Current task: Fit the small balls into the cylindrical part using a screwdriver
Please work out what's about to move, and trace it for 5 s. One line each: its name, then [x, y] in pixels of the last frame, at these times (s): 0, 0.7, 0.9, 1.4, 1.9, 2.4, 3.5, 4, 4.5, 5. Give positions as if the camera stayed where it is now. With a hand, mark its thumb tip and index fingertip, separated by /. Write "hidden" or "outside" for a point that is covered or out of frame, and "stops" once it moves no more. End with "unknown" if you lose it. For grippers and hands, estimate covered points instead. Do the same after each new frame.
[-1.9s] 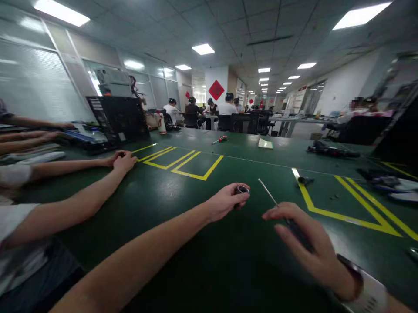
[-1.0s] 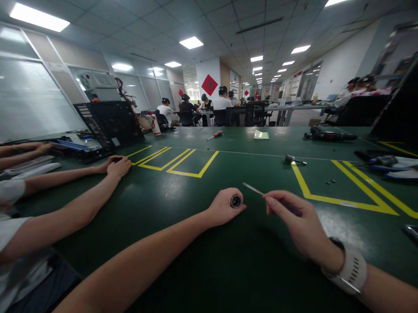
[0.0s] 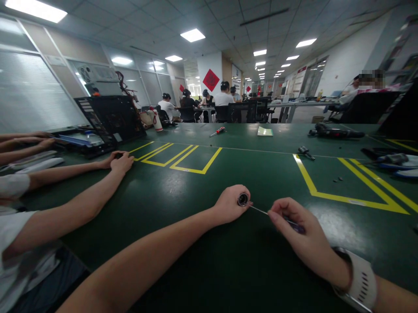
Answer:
screwdriver with translucent purple handle: [281, 220] [273, 209] [274, 210] [274, 209] [275, 211] [274, 208] [278, 205] [279, 207] [282, 206] [274, 215]
left hand: [252, 206]/[248, 203] [255, 205]/[247, 203] [253, 203]/[247, 202] [253, 202]/[247, 203] [248, 203]/[247, 203] [253, 204]/[247, 202] [248, 204]/[247, 200] [250, 207]/[250, 203] [251, 207]/[250, 202] [242, 201]/[247, 201]
right hand: [269, 213]/[269, 217] [272, 201]/[270, 207] [271, 204]/[269, 208] [270, 202]/[267, 207] [268, 205]/[264, 210] [273, 201]/[273, 206] [280, 196]/[282, 202] [277, 198]/[278, 207] [282, 196]/[284, 204] [265, 215]/[265, 218]

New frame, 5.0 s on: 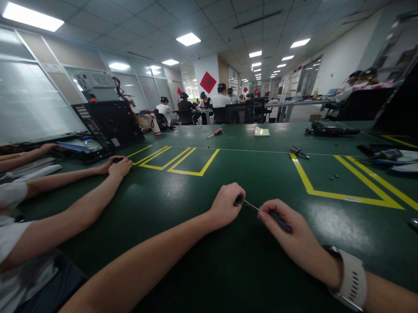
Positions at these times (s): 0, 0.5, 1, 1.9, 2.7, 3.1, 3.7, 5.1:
screwdriver with translucent purple handle: [269, 215] [267, 215] [269, 216] [267, 209] [266, 210] [265, 206] [265, 208] [268, 206]
right hand: [260, 215]/[260, 218] [260, 210]/[261, 220] [261, 211]/[262, 221] [263, 201]/[260, 210] [263, 204]/[259, 211] [264, 200]/[261, 207] [263, 202]/[260, 210] [270, 198]/[269, 205]

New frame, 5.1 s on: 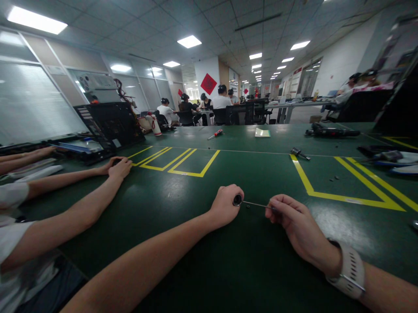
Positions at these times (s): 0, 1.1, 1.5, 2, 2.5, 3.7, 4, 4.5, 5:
left hand: [236, 201]/[242, 202] [247, 208]/[248, 205] [246, 207]/[248, 204] [239, 203]/[243, 203] [241, 205]/[246, 208] [241, 203]/[244, 205] stops
right hand: [270, 200]/[269, 206] [270, 200]/[271, 209] [275, 198]/[276, 206] [271, 204]/[270, 212] [262, 210]/[263, 221] [265, 201]/[261, 209] [260, 208]/[259, 216] [263, 203]/[259, 210] [265, 202]/[261, 210]

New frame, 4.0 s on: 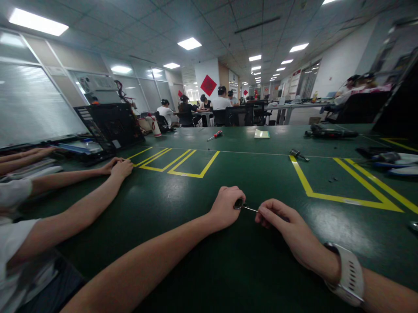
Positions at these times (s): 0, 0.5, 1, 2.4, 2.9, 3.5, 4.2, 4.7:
screwdriver with translucent purple handle: [265, 214] [264, 210] [264, 209] [272, 208] [275, 207] [275, 201] [273, 203] [265, 199]
left hand: [238, 204]/[243, 206] [239, 203]/[242, 204] [239, 203]/[241, 203] [247, 207]/[247, 204] [247, 208]/[247, 206] [256, 221]/[247, 205] [236, 186]/[238, 188] [242, 193]/[241, 196]
right hand: [260, 209]/[258, 217] [263, 204]/[258, 211] [264, 203]/[260, 211] [270, 200]/[270, 208] [273, 199]/[272, 207] [266, 200]/[261, 201] [264, 202]/[260, 202] [257, 202]/[252, 200]

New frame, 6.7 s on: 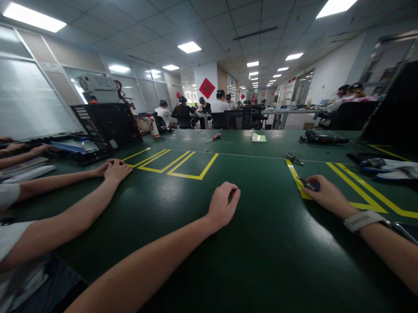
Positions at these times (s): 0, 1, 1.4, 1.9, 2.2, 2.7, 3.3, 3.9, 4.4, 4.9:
dark metal cylindrical sleeve: [304, 183] [299, 195] [298, 258] [305, 294] [302, 288] [281, 237] [276, 240] [272, 235] [272, 241] [272, 243]
screwdriver with translucent purple handle: [313, 184] [316, 197] [306, 254] [334, 282] [341, 276] [354, 267] outside [368, 273] outside outside
small steel ball: hidden hidden hidden hidden hidden [301, 274] [301, 274] [287, 242] hidden hidden
left hand: [239, 191]/[240, 195] [259, 219]/[258, 216] [296, 273]/[290, 266] outside/[304, 279] [309, 309]/[302, 282] [291, 257]/[286, 238] [287, 265]/[284, 234] [278, 245]/[277, 226] [280, 246]/[277, 231] [279, 246]/[278, 234]
right hand: [304, 187]/[306, 182] [308, 204]/[307, 195] [303, 266]/[290, 251] [320, 298]/[301, 256] unknown

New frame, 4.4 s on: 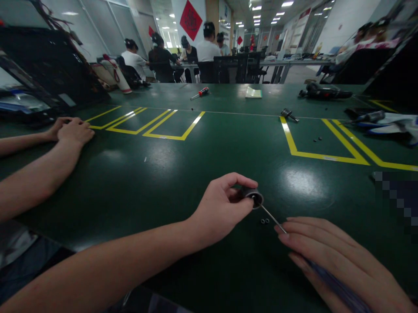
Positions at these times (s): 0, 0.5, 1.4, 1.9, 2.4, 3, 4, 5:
dark metal cylindrical sleeve: [251, 198] [251, 200] [248, 194] [249, 195] [254, 201] [254, 206] [249, 193] [255, 209]
screwdriver with translucent purple handle: [307, 258] [300, 266] [317, 209] [327, 247] [312, 259] [304, 267] [313, 241] [310, 265]
small steel ball: [267, 221] [267, 221] [267, 221] [269, 211] hidden hidden hidden hidden
left hand: [259, 202]/[258, 188] [258, 202]/[259, 190] [253, 196]/[254, 185] [254, 197]/[255, 185] [259, 206]/[262, 190] [259, 206]/[265, 197] [253, 201]/[253, 184] [252, 205]/[269, 199]
right hand: [301, 281]/[279, 243] [298, 273]/[277, 253] [313, 202]/[303, 208] [311, 250]/[299, 240] [303, 258]/[287, 248] [298, 270]/[282, 259] [303, 246]/[295, 240] [296, 258]/[282, 252]

